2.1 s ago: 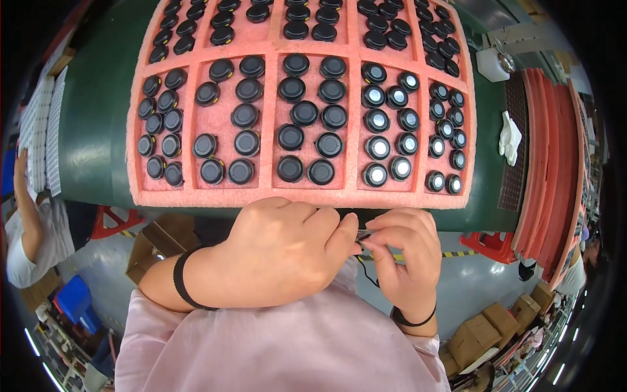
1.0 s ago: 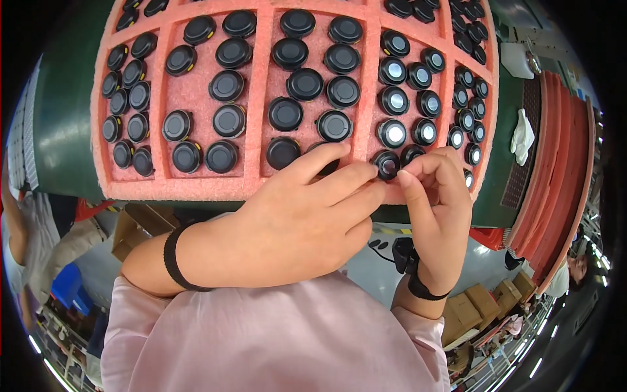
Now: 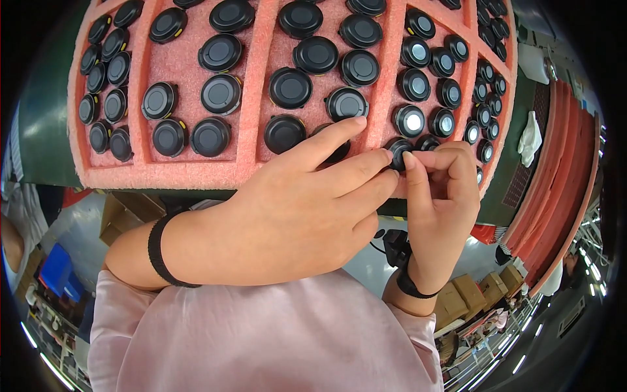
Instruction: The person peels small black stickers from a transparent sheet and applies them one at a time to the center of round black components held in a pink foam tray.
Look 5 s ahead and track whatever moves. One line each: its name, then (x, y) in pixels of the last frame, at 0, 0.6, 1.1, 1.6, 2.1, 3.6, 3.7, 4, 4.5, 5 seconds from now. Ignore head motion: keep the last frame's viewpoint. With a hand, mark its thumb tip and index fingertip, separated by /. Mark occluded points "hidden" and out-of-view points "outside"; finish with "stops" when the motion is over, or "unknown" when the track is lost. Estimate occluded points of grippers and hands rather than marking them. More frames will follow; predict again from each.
transparent sheet of black stickers: hidden (391, 230) (381, 224) hidden hidden (407, 229) (407, 229) (402, 229) hidden hidden
small round black sticker: hidden (397, 240) (391, 229) (449, 190) (431, 151) stops
small round black sticker: hidden hidden hidden hidden hidden (423, 236) (422, 236) (419, 232) (446, 163) (414, 122)
left hand: (343, 225)/(332, 219) (336, 246)/(345, 220) (336, 244)/(345, 216) (354, 248)/(359, 227) (388, 220)/(383, 205) (357, 244)/(367, 215) (356, 245)/(366, 216) (350, 242)/(360, 215) (349, 233)/(354, 202) (360, 214)/(353, 198)
right hand: (402, 158)/(417, 163) (384, 243)/(406, 231) (385, 228)/(404, 230) (434, 197)/(451, 193) (438, 155)/(445, 155) (406, 242)/(430, 233) (405, 240)/(429, 232) (408, 233)/(429, 229) (434, 167)/(451, 163) (425, 128)/(433, 128)

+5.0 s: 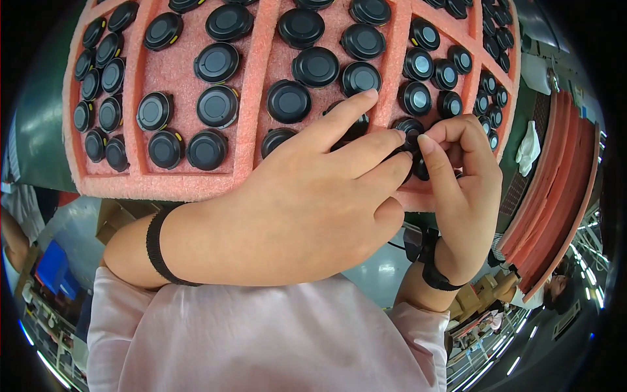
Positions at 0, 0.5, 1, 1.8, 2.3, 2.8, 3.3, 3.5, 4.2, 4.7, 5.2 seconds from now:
transparent sheet of black stickers: hidden hidden hidden (317, 216) (361, 227) (316, 341) (317, 310) (324, 314) (330, 288) (355, 270) (370, 258)
right hand: (423, 140)/(431, 140) (421, 136)/(429, 137) (438, 141)/(447, 143) (356, 244)/(347, 214) (392, 269)/(415, 219) (287, 326)/(285, 342) (366, 344)/(412, 327) (361, 312)/(399, 297) (348, 303)/(385, 281) (349, 278)/(379, 274) (357, 272)/(388, 265)

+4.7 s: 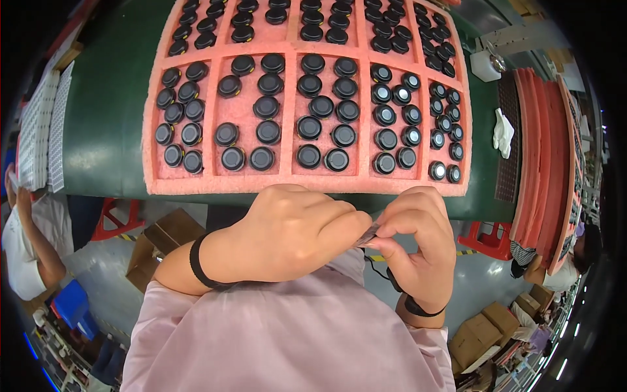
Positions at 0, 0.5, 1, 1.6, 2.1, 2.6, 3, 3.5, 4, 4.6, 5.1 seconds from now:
transparent sheet of black stickers: (366, 236) (377, 230) (417, 237) hidden hidden hidden (434, 185) hidden hidden hidden (418, 178)
small round black sticker: hidden (382, 237) (443, 184) (416, 145) (416, 146) (417, 146) (414, 139) stops
small round black sticker: hidden hidden hidden hidden hidden hidden hidden hidden hidden (411, 168) (408, 122)
left hand: (344, 238)/(353, 221) (349, 239)/(356, 220) (390, 257)/(391, 224) (404, 202)/(401, 190) (402, 202)/(395, 191) (403, 204)/(398, 188) (398, 225)/(398, 188) (395, 201)/(399, 173) (382, 197)/(392, 169) (383, 194)/(386, 157) (386, 199)/(383, 168)
right hand: (363, 243)/(382, 231) (370, 242)/(390, 228) (429, 193)/(445, 186) (422, 153)/(430, 147) (423, 156)/(430, 149) (424, 154)/(433, 147) (436, 185)/(446, 166) (411, 206)/(425, 186) (408, 198)/(419, 175) (409, 188)/(417, 166) (414, 138)/(423, 126)

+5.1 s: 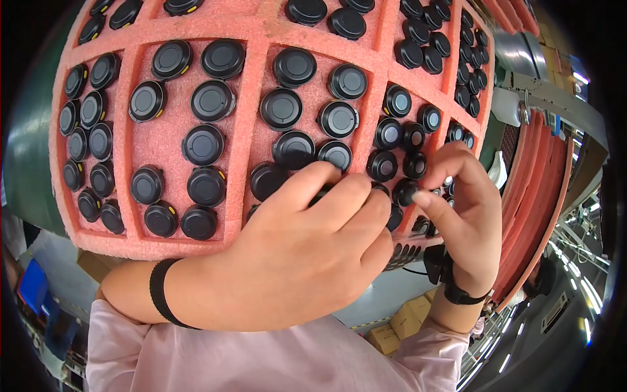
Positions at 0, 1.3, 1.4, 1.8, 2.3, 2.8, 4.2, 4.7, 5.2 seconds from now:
transparent sheet of black stickers: (402, 255) (399, 255) (399, 255) (410, 249) (399, 247) hidden (422, 253) (430, 263) (399, 260)
small round black sticker: (414, 191) (387, 166) stops
small round black sticker: hidden hidden hidden hidden (401, 248) (454, 211) (416, 163) (419, 167) (419, 167)
left hand: (358, 266)/(362, 233) (356, 256)/(345, 240) (355, 257)/(346, 238) (354, 260)/(356, 240) (349, 261)/(359, 238) (366, 290)/(374, 264) (390, 242)/(383, 231) (394, 261)/(391, 241) (354, 269)/(363, 240)
right hand: (410, 198)/(426, 188) (401, 168)/(410, 164) (407, 168)/(416, 164) (406, 255)/(420, 237) (394, 253)/(412, 244) (440, 211)/(453, 203) (421, 165)/(426, 160) (446, 181)/(453, 172) (404, 262)/(424, 243)

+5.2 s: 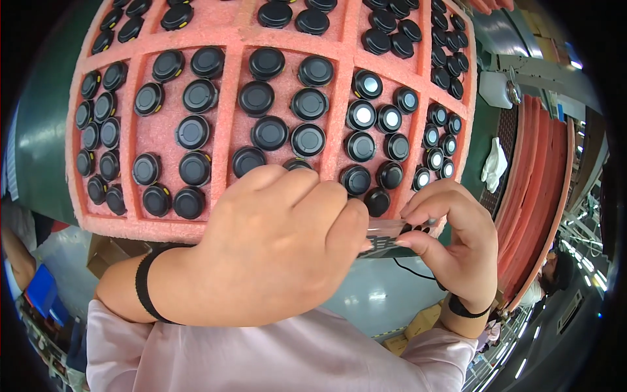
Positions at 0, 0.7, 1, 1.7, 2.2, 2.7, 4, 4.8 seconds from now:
transparent sheet of black stickers: (384, 238) (356, 214) (367, 227) (367, 206) (369, 205) (382, 194) (344, 214) (341, 212)
small round black sticker: hidden (405, 196) (378, 121) (370, 122) (371, 122) hidden hidden hidden
left hand: (340, 250)/(344, 216) (313, 212)/(312, 178) (306, 226)/(320, 188) (313, 199)/(313, 175) (316, 195)/(314, 173) (308, 196)/(316, 167) (320, 184)/(321, 156) (326, 173)/(318, 158)
right hand: (393, 245)/(411, 222) (390, 196)/(418, 176) (385, 137)/(395, 128) (382, 131)/(393, 127) (382, 131)/(391, 126) (396, 155)/(409, 139) (392, 98)/(400, 96) (386, 97)/(393, 94)

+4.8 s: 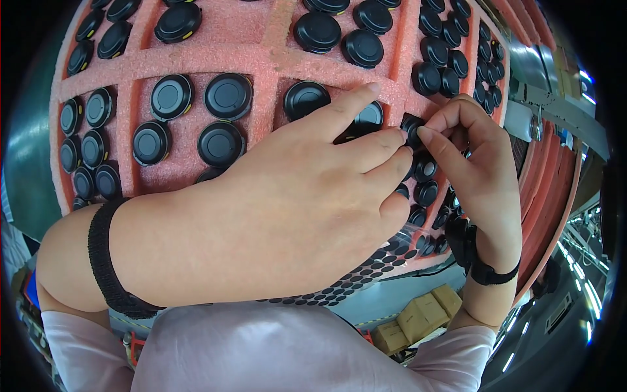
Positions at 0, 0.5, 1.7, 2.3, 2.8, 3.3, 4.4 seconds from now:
transparent sheet of black stickers: (372, 267) (376, 267) (392, 258) (417, 273) (410, 271) (410, 272) (424, 262)
small round black sticker: hidden hidden (457, 250) (428, 165) (427, 165) (426, 165) (430, 168)
left hand: (358, 224)/(351, 207) (359, 225)/(357, 205) (353, 244)/(358, 219) (383, 263)/(379, 244) (384, 255)/(375, 237) (384, 254)/(376, 235) (396, 258)/(410, 223)
right hand: (423, 135)/(430, 133) (451, 169)/(463, 167) (434, 248)/(462, 241) (431, 170)/(436, 166) (431, 169)/(436, 165) (428, 167)/(433, 163) (442, 263)/(458, 237)

